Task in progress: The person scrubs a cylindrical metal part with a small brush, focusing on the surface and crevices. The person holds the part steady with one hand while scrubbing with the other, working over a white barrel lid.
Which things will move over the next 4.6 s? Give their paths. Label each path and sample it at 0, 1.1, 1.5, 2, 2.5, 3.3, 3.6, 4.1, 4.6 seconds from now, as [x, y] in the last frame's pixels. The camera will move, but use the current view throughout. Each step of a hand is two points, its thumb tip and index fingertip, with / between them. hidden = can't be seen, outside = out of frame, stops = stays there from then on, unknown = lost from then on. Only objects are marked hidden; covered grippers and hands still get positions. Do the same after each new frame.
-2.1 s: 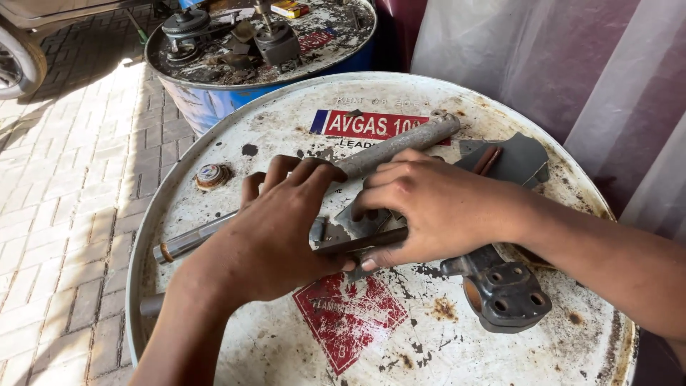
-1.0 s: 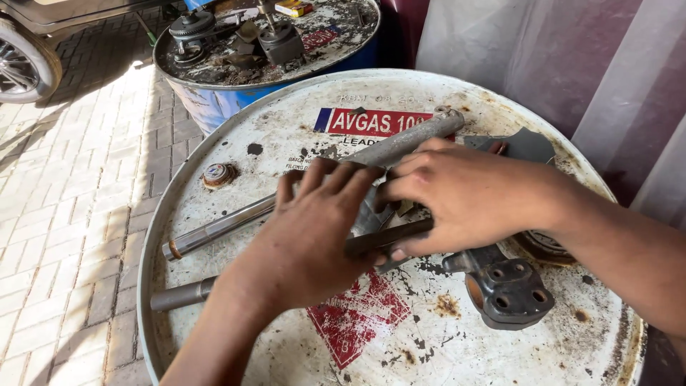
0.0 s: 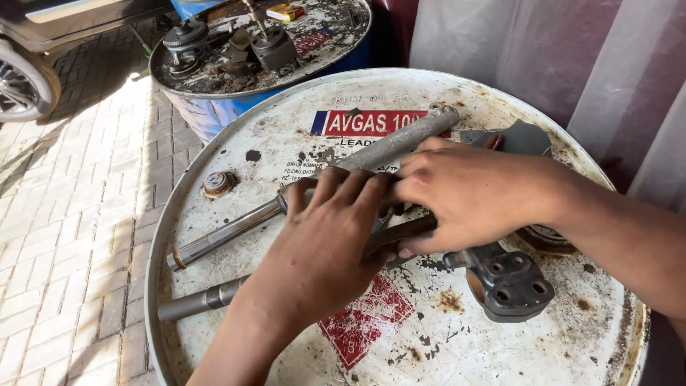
small grey sandpaper strip: [396, 258] [359, 268] [388, 260] [377, 263] [372, 266] [396, 244] [370, 267] [383, 249] [383, 265]
left hand: [395, 257]/[391, 190] [368, 270]/[362, 193] [390, 261]/[390, 177] [378, 268]/[376, 180] [371, 269]/[375, 190] [384, 252]/[378, 186] [367, 276]/[365, 193] [376, 256]/[374, 183] [379, 264]/[383, 199]
right hand: [402, 265]/[413, 221] [378, 277]/[368, 220] [393, 267]/[384, 196] [390, 270]/[373, 213] [385, 272]/[372, 219] [399, 203]/[383, 164] [415, 197]/[398, 164] stops

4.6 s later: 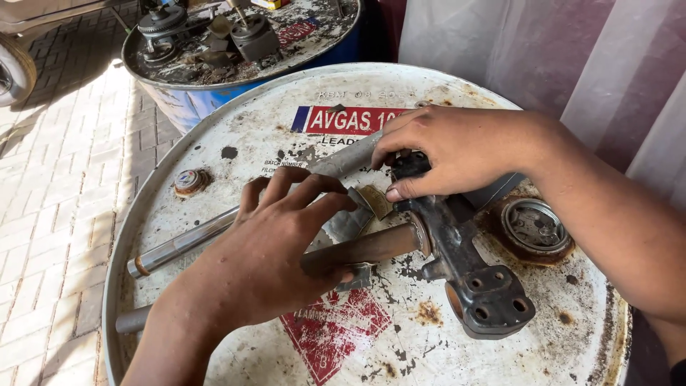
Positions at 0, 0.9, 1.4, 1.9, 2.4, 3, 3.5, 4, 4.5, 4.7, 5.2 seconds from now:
small grey sandpaper strip: [356, 278] [363, 249] [362, 248] [375, 251] [407, 238] [411, 238] [407, 241] [411, 248] [410, 242] [398, 237] [409, 243]
left hand: [351, 277]/[357, 207] [358, 259]/[360, 258] [379, 262]/[376, 251] [379, 265]/[371, 263] [402, 262]/[407, 246] [400, 246]/[403, 243] [411, 242]/[404, 234] [414, 248]/[404, 242] [411, 250]/[403, 242] [402, 238]/[392, 233] [408, 262]/[402, 250]

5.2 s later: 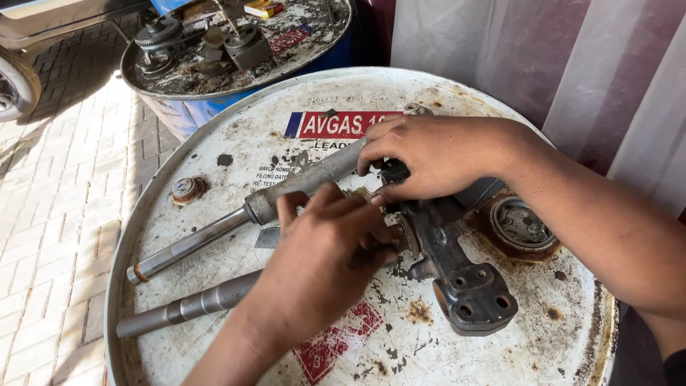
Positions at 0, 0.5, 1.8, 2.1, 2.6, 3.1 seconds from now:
small grey sandpaper strip: [393, 242] [373, 248] [335, 265] [345, 265] [323, 263] [359, 259]
left hand: [394, 261]/[386, 249] [382, 262]/[370, 260] [342, 261]/[331, 253] [353, 269]/[346, 265] [336, 258]/[328, 251] [363, 260]/[347, 265]

